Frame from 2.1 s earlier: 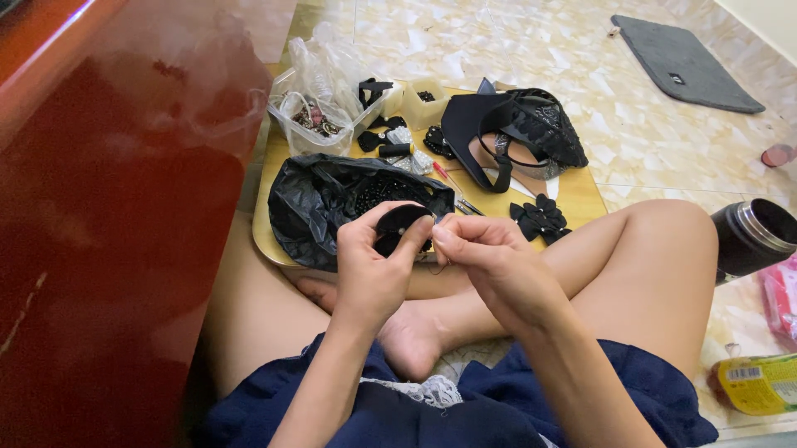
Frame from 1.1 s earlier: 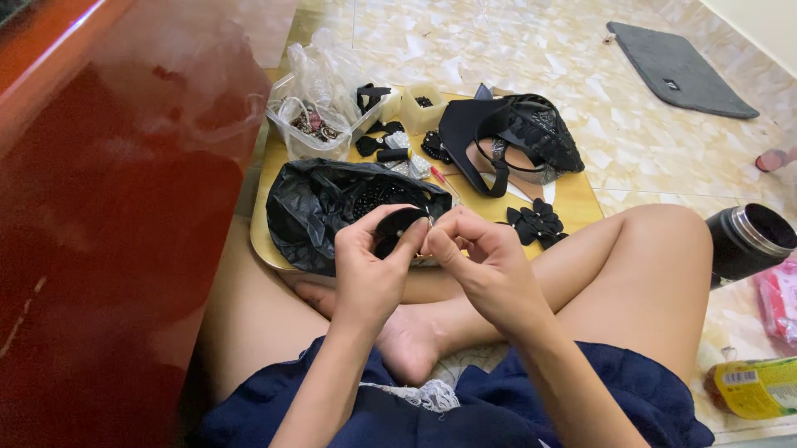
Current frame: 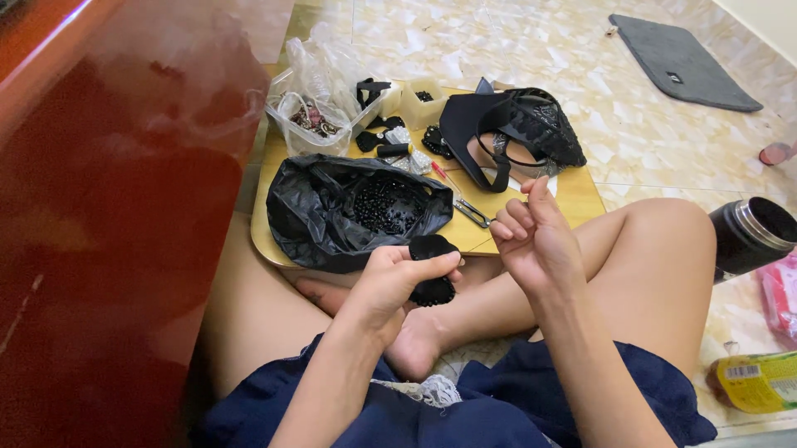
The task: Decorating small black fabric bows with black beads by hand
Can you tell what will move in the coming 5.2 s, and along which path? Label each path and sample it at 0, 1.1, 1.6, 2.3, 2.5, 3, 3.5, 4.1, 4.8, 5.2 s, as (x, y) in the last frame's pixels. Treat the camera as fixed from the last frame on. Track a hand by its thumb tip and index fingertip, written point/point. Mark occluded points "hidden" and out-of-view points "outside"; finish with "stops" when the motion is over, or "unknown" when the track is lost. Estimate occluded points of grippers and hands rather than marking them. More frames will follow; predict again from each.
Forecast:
black beaded fabric bow: (432, 270) (457, 285) (439, 265) stops
sewing needle with thread: (538, 182) (518, 174) (473, 229) (469, 232) (469, 232) (467, 234) (462, 238) stops
left hand: (459, 256)/(451, 263) (474, 258)/(474, 260) (452, 237)/(452, 241) (447, 234)/(449, 237) (447, 233)/(448, 238) (447, 235)/(447, 240) (447, 237)/(449, 241) (453, 237)/(455, 240) stops
right hand: (544, 175)/(525, 190) (520, 170)/(503, 185) (475, 231)/(476, 227) (468, 233)/(468, 235) stops

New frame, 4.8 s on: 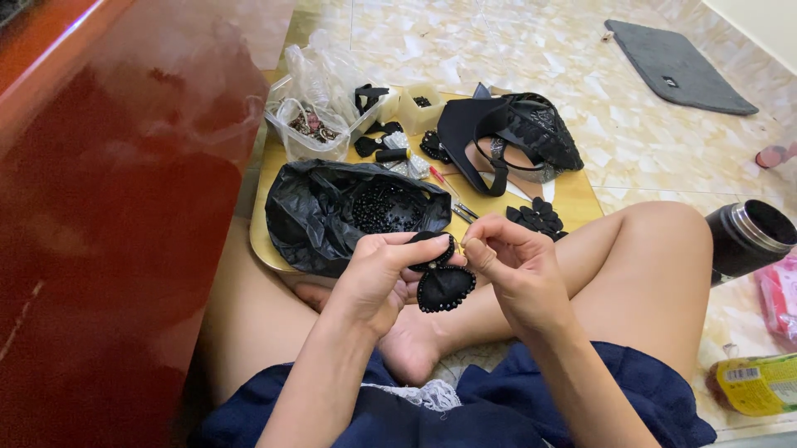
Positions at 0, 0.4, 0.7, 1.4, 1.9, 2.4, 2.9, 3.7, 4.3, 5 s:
black beaded fabric bow: (438, 269) (442, 268) (444, 269) (440, 278) (404, 254) (423, 261) (409, 247) (414, 253) stops
sewing needle with thread: (458, 244) (457, 242) (460, 243) (448, 251) (508, 210) (475, 221) (497, 200) (432, 252) stops
left hand: (453, 241)/(451, 245) (456, 239)/(452, 244) (456, 240)/(457, 243) (452, 254)/(446, 255) (411, 249)/(411, 248) (427, 232)/(429, 227) (410, 235)/(419, 236) (418, 234)/(425, 229) (424, 232)/(432, 230) (423, 232)/(434, 228)
right hand: (464, 239)/(464, 245) (465, 238)/(465, 243) (467, 238)/(466, 243) (448, 252)/(453, 243) (514, 210)/(506, 214) (475, 221)/(470, 221) (501, 208)/(499, 195) (439, 254)/(434, 255) stops

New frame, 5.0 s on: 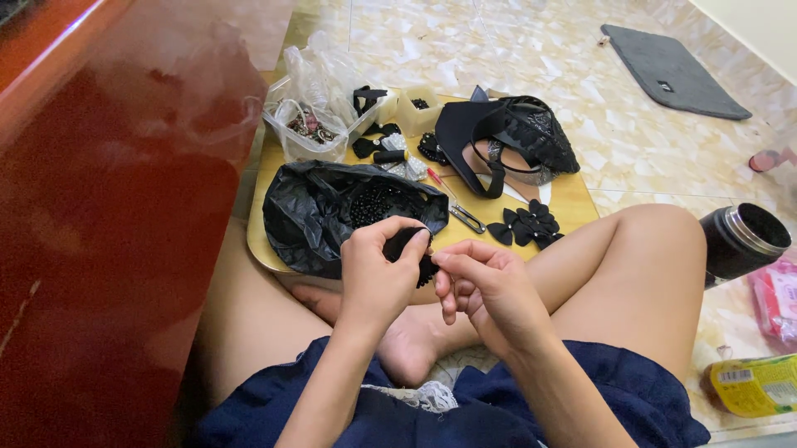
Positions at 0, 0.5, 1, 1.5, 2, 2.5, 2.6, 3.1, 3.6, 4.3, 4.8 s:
black beaded fabric bow: (412, 255) (412, 254) (420, 260) (430, 288) (426, 276) (431, 281) (430, 281) (433, 278) (428, 269) (412, 255) (414, 256)
sewing needle with thread: (431, 253) (431, 249) (445, 242) (540, 204) (546, 201) (558, 196) (558, 195) (559, 194) (558, 187) (450, 251) (448, 250)
left hand: (419, 236)/(431, 233) (418, 235)/(430, 231) (440, 251)/(450, 247) (445, 261)/(456, 268) (451, 273)/(439, 280) (455, 289)/(442, 294) (454, 290)/(443, 295) (455, 289)/(444, 287) (454, 268)/(452, 261) (440, 246)/(439, 243) (446, 244)/(441, 243)
right hand: (438, 256)/(434, 259) (435, 255)/(431, 256) (447, 244)/(440, 243) (545, 198)/(527, 211) (552, 193)/(533, 207) (568, 187)/(547, 201) (567, 187)/(547, 201) (572, 185)/(549, 201) (566, 179)/(552, 197) (455, 251)/(454, 249) (452, 256)/(452, 252)

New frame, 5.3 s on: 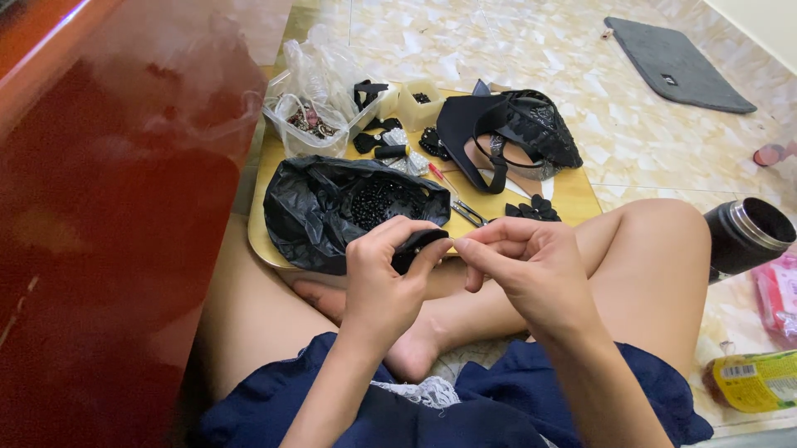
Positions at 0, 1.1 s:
black beaded fabric bow: (417, 249) (403, 240)
sewing needle with thread: (450, 241) (437, 229)
right hand: (455, 247)/(453, 244) (448, 262)/(435, 233)

